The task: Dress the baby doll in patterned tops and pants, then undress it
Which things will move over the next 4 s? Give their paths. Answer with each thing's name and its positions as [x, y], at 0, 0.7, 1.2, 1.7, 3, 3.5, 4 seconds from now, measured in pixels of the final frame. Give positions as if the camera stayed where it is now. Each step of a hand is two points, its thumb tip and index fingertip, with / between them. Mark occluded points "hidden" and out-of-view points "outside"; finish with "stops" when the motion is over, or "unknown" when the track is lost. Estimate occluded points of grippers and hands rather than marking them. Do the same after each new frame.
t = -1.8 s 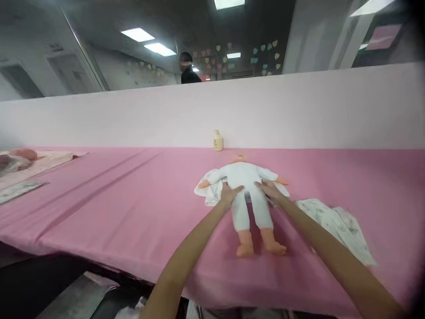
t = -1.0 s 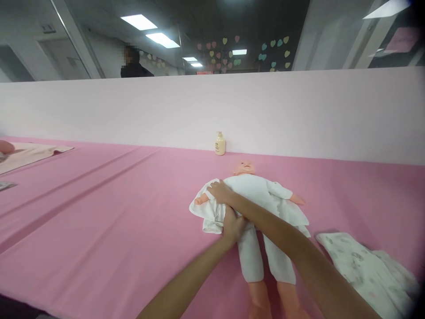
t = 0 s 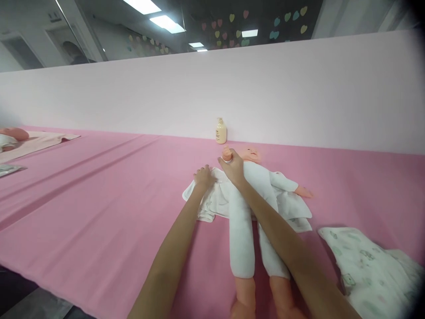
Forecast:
baby doll with white cloth body: [253, 197] [250, 199] [251, 197] [252, 197] [247, 195] [241, 202] hidden
white patterned baby top: [216, 196] [211, 198] [210, 199] [211, 200] [212, 194] [214, 195] [233, 203]
left hand: [215, 180]/[209, 171] [204, 173]/[204, 172] [203, 168]/[209, 161] [215, 169]/[222, 161] [217, 165]/[215, 171] [237, 164]/[241, 164] [265, 178]/[273, 155]
right hand: [222, 159]/[224, 158] [207, 173]/[211, 173] [215, 174]/[215, 169] [217, 180]/[212, 173] [265, 164]/[263, 168] [248, 164]/[247, 167] unknown

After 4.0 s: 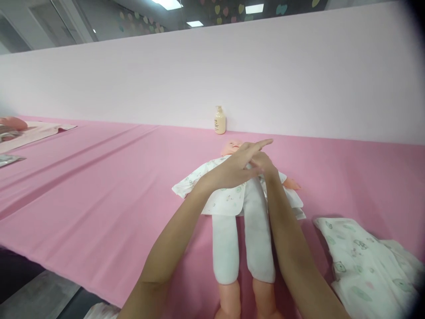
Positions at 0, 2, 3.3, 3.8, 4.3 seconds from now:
white patterned baby top: [227, 193] hidden [220, 180] [230, 186] [231, 182]
left hand: [262, 168]/[271, 143] [266, 169]/[266, 165] [254, 174]/[258, 168] [247, 148]/[255, 152] [232, 157]/[237, 151]

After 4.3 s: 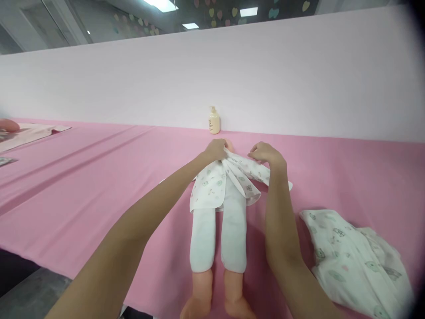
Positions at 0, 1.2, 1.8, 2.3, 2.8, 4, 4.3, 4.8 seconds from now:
baby doll with white cloth body: [220, 195] [226, 187] [225, 201] stops
left hand: [223, 155]/[227, 149] [214, 163]/[207, 160] [203, 181]/[209, 178] [203, 182]/[208, 180] [203, 182]/[208, 181] [202, 184]/[208, 183] stops

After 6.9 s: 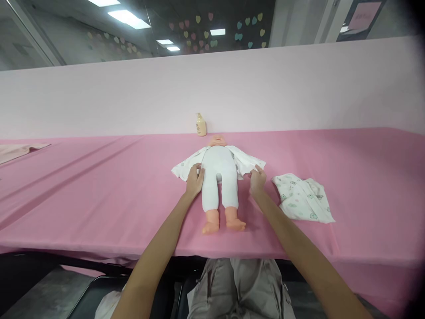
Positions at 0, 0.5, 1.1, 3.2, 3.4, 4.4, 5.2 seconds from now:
white patterned baby pants: [303, 198] [303, 198] [303, 198] [267, 254] [257, 234] [235, 162] [279, 161]
left hand: [203, 169]/[202, 164] [208, 170]/[205, 164] [213, 173]/[208, 163] [223, 249]/[216, 212] [243, 213]/[227, 187] [230, 122]/[226, 117] [203, 119]/[199, 104]
right hand: [252, 174]/[255, 164] [233, 175]/[234, 168] [230, 176]/[238, 164] [336, 226]/[363, 211] [296, 238]/[315, 210] [244, 120]/[238, 115] unknown

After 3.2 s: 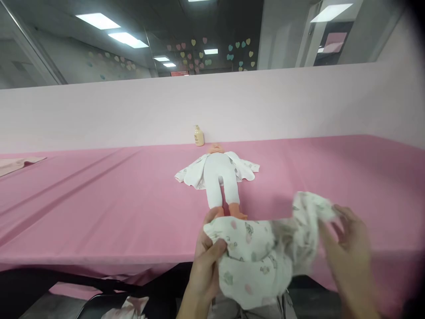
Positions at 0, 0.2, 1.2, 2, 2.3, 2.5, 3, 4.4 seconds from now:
white patterned baby pants: [266, 251] [256, 230] [233, 169] [269, 167] [269, 167] [242, 173] [226, 180] [234, 177]
left hand: [228, 241]/[220, 213] [243, 210]/[229, 190] [228, 136]/[225, 133] [208, 137]/[205, 125] [225, 140]/[230, 124] [226, 140]/[226, 133] [222, 144]/[225, 142] [225, 147]/[230, 145]
right hand: [319, 220]/[340, 206] [287, 229]/[299, 205] [240, 134]/[235, 131] unknown

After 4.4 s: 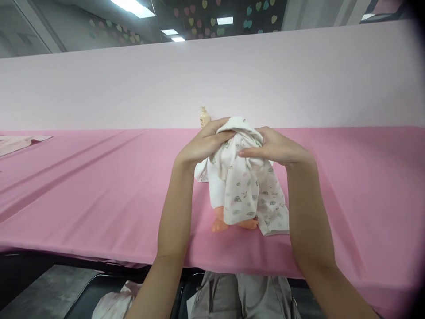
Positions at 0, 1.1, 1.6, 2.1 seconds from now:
white patterned baby pants: [246, 175] [245, 162] [243, 165] [243, 165]
right hand: [242, 157]/[237, 143] [234, 141]/[232, 136] [239, 123]/[230, 126] [246, 111]/[250, 128]

